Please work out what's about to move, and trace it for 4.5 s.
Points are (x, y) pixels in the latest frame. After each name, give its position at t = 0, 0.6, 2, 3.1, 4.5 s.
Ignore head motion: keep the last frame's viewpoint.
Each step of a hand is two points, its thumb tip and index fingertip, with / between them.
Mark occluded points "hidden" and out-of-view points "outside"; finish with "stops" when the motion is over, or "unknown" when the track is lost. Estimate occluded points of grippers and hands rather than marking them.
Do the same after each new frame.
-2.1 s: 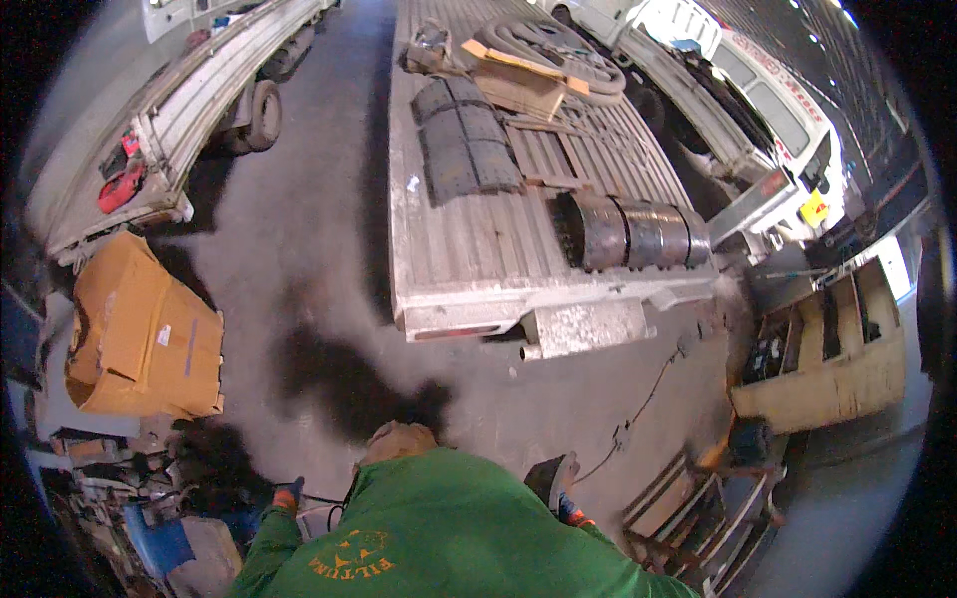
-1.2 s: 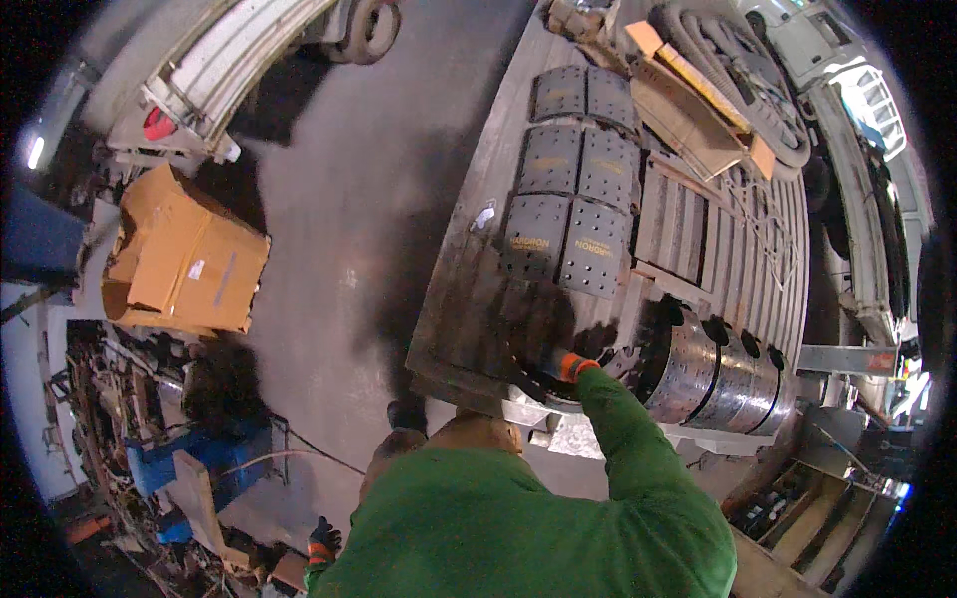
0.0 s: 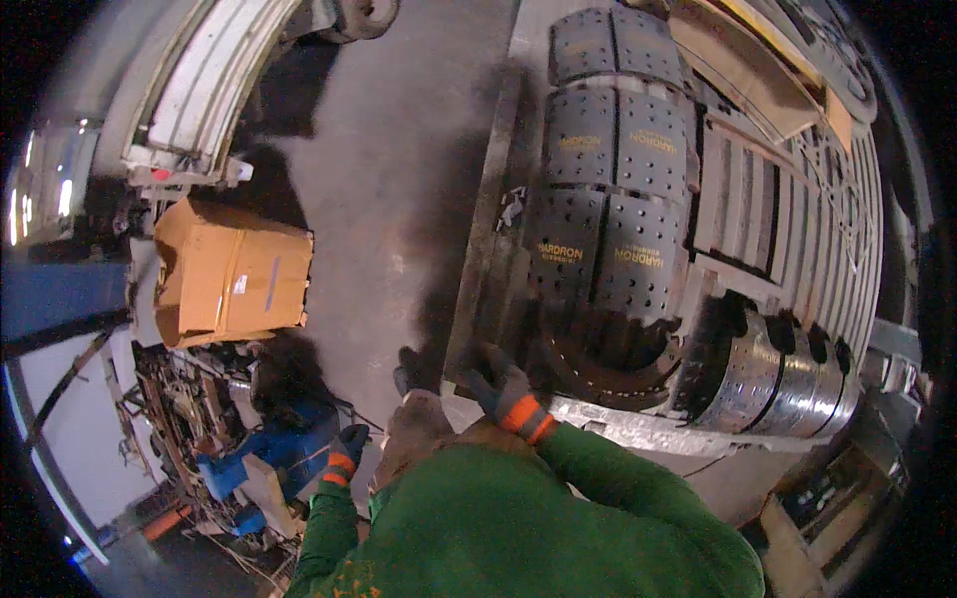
small clear plastic bag: (511, 208) (511, 208) (511, 208) (514, 232) (532, 238)
left hand: (366, 431)/(363, 430) (291, 352)/(296, 344) (275, 154)/(280, 157) (348, 20)/(358, 18) (396, 13)/(398, 17)
right hand: (474, 371)/(475, 349) (540, 290)/(563, 285) (528, 301)/(537, 303) (513, 279)/(509, 270) (522, 227)/(523, 235)

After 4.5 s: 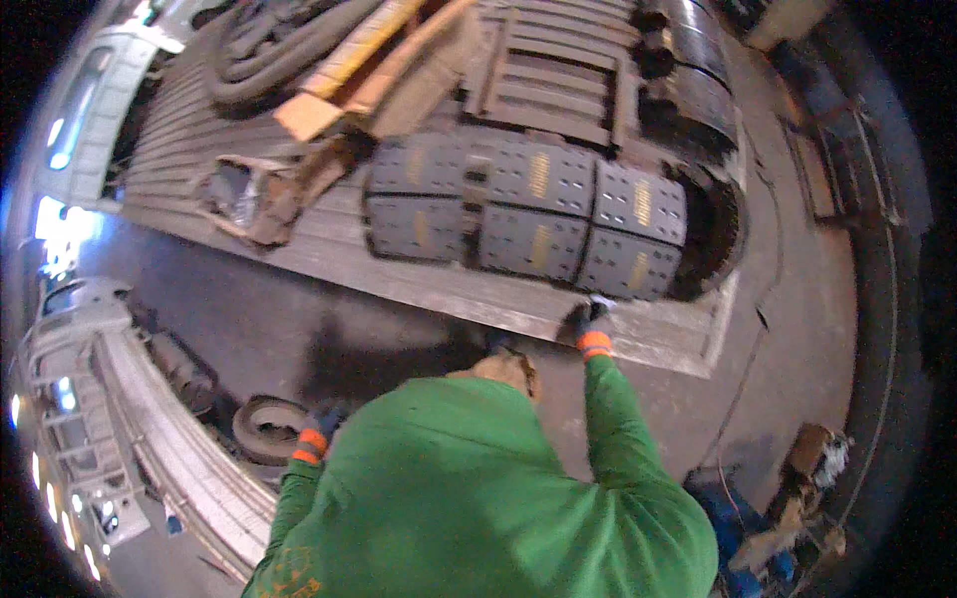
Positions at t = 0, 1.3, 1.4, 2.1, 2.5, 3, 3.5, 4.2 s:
left hand: (343, 405)/(344, 403) (307, 406)/(317, 410) (304, 407)/(314, 411) (299, 340)/(309, 342) (317, 345)/(326, 345) (295, 366)/(286, 355) outside outside
right hand: (585, 310)/(589, 309) (261, 198)/(263, 195) (259, 194)/(262, 190) (411, 358)/(420, 357) (456, 445)/(464, 433) (459, 584)/(465, 575) outside (583, 515)/(575, 513)

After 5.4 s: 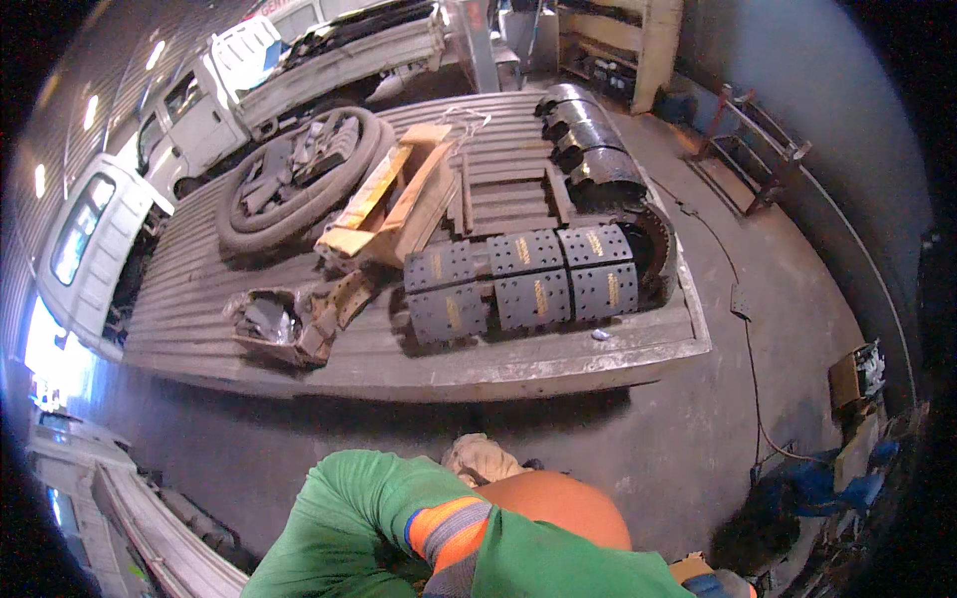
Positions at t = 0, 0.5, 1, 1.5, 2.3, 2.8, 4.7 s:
curved brake shoe with grey lining and rivets: (600, 269) (600, 269) (588, 275) (574, 290) (644, 320) (787, 342) (850, 431)
left hand: outside (484, 396)/(491, 420) (575, 229)/(557, 232) (580, 246)/(559, 250) (601, 269)/(596, 271) (791, 298)/(789, 294) (869, 439)/(861, 447)
right hand: (692, 581)/(684, 568) (639, 567)/(633, 569) (618, 357)/(620, 347) (608, 320)/(603, 323) (710, 348)/(706, 351) (814, 384)/(815, 395) (845, 431)/(843, 445)

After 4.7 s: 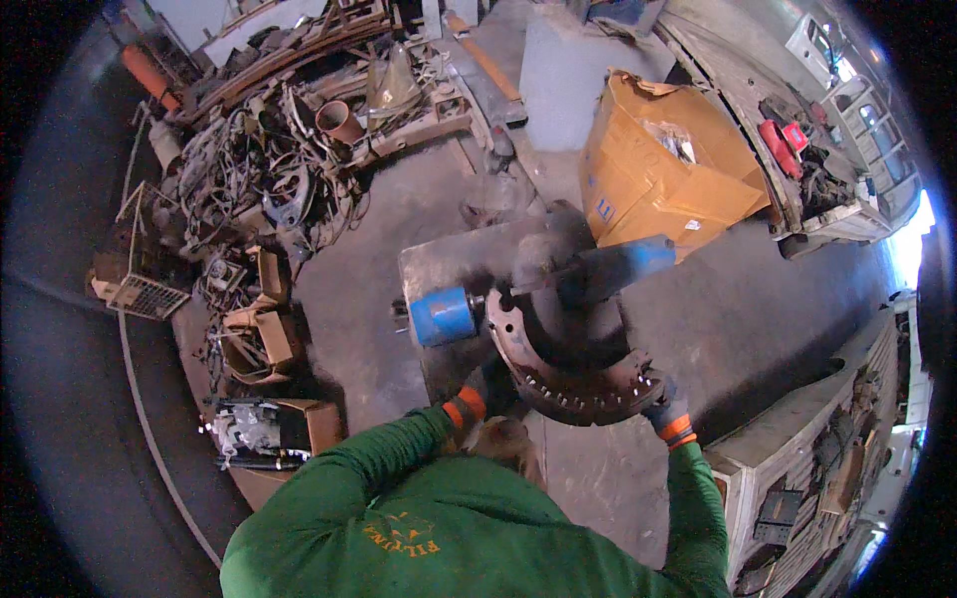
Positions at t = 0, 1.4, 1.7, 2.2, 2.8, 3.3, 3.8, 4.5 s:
curved brake shoe with grey lining and rivets: (565, 392) (548, 347) (539, 346) (537, 366) (604, 407) (570, 401) (539, 362) (526, 351)
left hand: (511, 360)/(526, 350) (482, 371)/(482, 359) (407, 258)/(409, 256) (459, 254)/(464, 241) (468, 256)/(467, 245) (469, 263)/(461, 258) (468, 247)/(470, 228) (510, 265)/(507, 265)
right hand: (637, 397)/(643, 374) (613, 364)/(624, 343) (636, 349)/(632, 330) (649, 376)/(642, 360) (667, 398)/(672, 385) (667, 392)/(655, 376) (649, 370)/(639, 352) (638, 382)/(629, 364)

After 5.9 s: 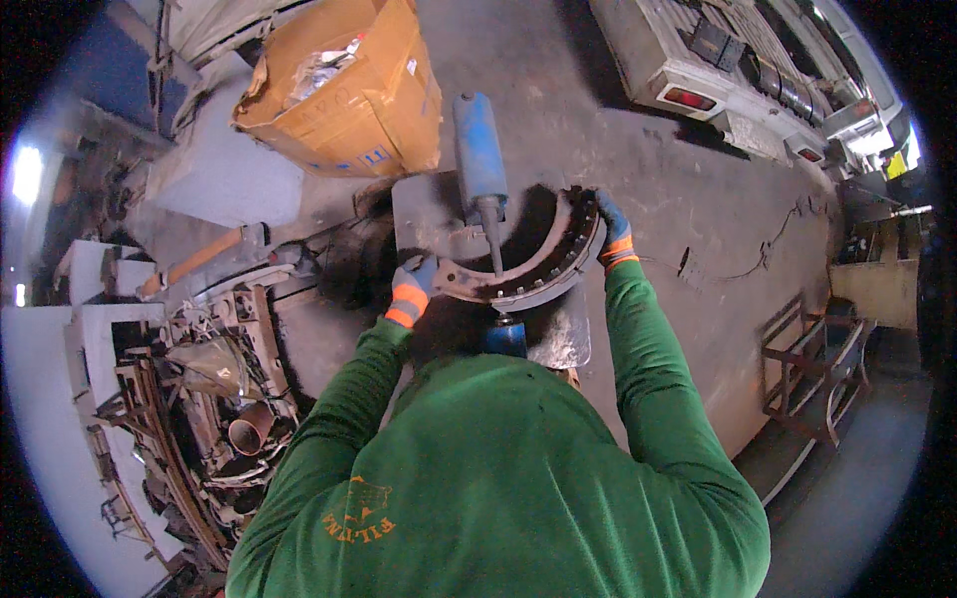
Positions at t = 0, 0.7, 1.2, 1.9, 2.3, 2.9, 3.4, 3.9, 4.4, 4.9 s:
curved brake shoe with grey lining and rivets: (534, 284) (536, 283) (533, 289) (532, 287) (531, 287) (531, 290) (531, 289) (536, 292) (555, 301) (536, 293)
left hand: (427, 257)/(428, 256) (426, 269)/(426, 270) (435, 271)/(436, 270) (433, 267)/(431, 270) (433, 263)/(431, 268) (434, 266)/(432, 271) (434, 266)/(435, 272) (437, 270)/(436, 274) (434, 272)/(429, 276) (416, 261)/(413, 263)
right hand: (601, 203)/(591, 193) (608, 183)/(583, 189) (583, 295)/(570, 258) (581, 288)/(570, 269) (583, 294)/(568, 268) (582, 294)/(569, 270) (578, 296)/(572, 270) (582, 293)/(571, 271) (638, 194)/(602, 191) (614, 189)/(577, 184)

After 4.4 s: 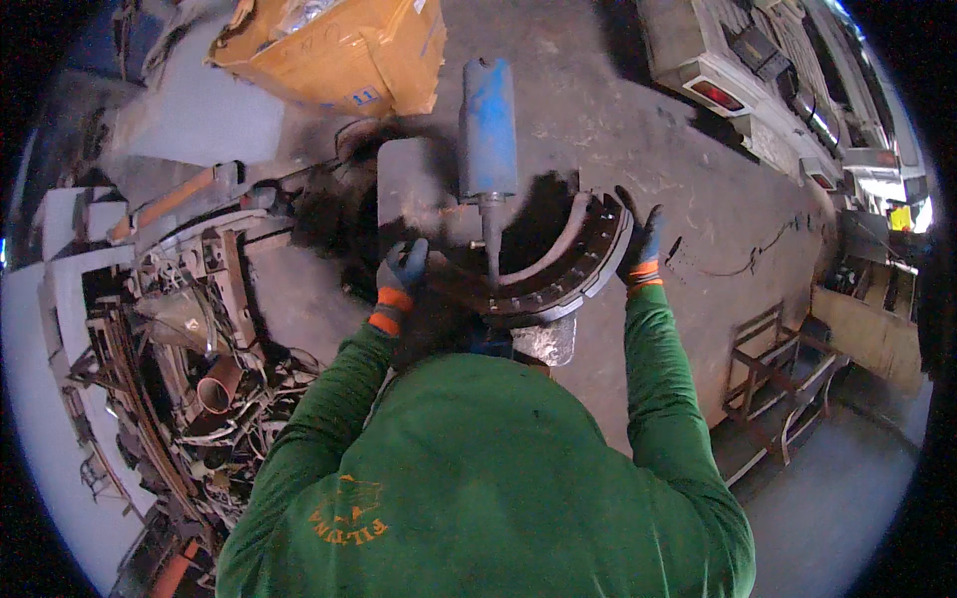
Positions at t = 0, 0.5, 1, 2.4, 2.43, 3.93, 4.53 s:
curved brake shoe with grey lining and rivets: (544, 293) (528, 288) (525, 288) (530, 294) (530, 294) (506, 293) (515, 293)
left hand: (419, 246)/(413, 247) (400, 233)/(397, 233) (403, 222)/(402, 224) (399, 230)/(411, 233) (398, 228)/(412, 232) (401, 224)/(400, 223) (399, 223)/(400, 229)
right hand: (657, 206)/(618, 190) (633, 195)/(593, 179) (632, 217)/(598, 196) (634, 211)/(598, 194) (634, 212)/(598, 195) (618, 226)/(592, 204) (624, 223)/(592, 203)

